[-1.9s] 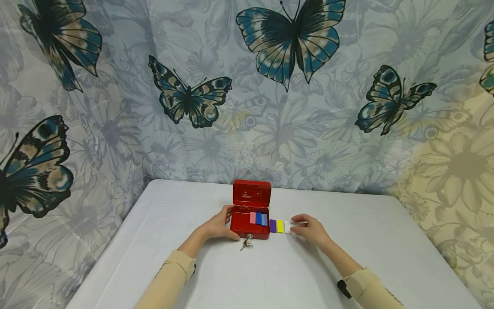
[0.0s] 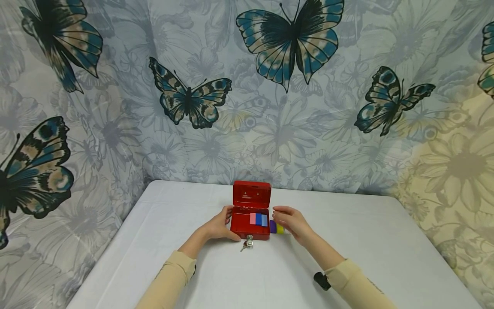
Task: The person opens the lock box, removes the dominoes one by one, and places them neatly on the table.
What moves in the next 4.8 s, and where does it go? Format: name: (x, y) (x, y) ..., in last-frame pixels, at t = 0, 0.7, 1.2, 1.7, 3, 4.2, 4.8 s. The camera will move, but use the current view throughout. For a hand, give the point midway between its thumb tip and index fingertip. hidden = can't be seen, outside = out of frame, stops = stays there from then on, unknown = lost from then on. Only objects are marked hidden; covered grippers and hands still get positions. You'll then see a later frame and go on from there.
right hand: (281, 211) (268, 213) (264, 215) (260, 218) (255, 221) stops

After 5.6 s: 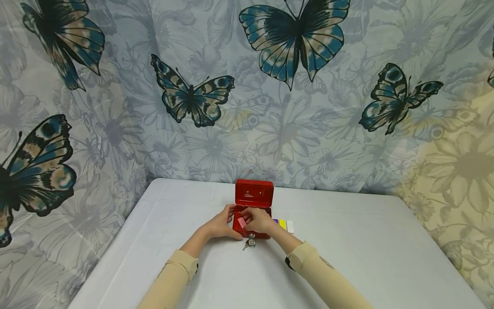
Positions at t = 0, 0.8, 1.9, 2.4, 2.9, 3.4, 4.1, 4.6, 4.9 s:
pink domino: (242, 222) (241, 222) (244, 221) (248, 217) (256, 215) (267, 214) (283, 218) (295, 222) (298, 223)
right hand: (248, 223) (246, 225) (248, 222) (252, 217) (260, 216) (272, 214) (289, 218) (301, 223) (303, 226)

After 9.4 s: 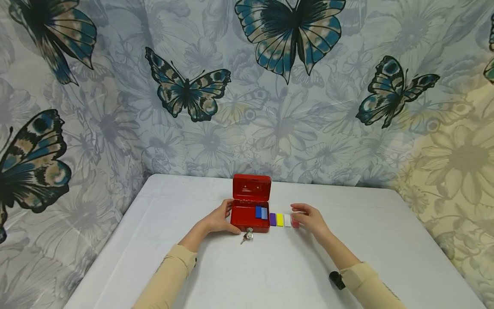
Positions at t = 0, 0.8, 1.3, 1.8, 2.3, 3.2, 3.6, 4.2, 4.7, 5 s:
right hand: (299, 211) (277, 203) (265, 203) (261, 206) (260, 209) (257, 213) stops

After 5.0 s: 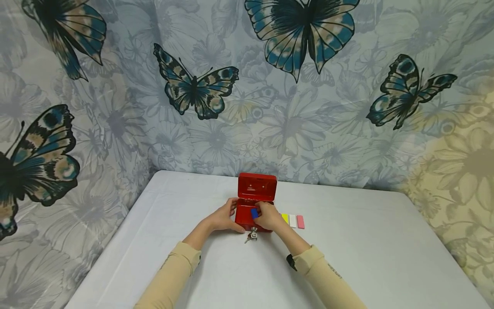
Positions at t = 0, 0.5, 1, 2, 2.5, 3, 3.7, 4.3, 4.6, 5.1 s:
dark blue domino: (255, 214) (249, 214) (246, 215) (244, 214) (248, 214) (254, 212) (268, 211) (284, 214) (292, 216) (303, 218)
right hand: (260, 215) (256, 216) (251, 217) (249, 217) (254, 216) (259, 214) (273, 212) (289, 215) (298, 217) (309, 220)

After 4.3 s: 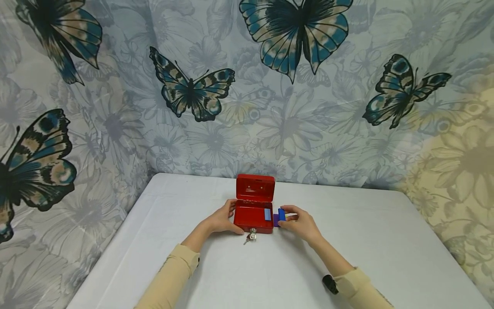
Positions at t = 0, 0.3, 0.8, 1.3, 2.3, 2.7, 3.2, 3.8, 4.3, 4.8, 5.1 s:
dark blue domino: (282, 215) (290, 216) (301, 218) (307, 221) stops
right hand: (287, 216) (296, 217) (307, 220) (313, 223) (314, 224) (315, 224) (315, 224) (315, 220) (307, 216) (294, 212) (287, 210)

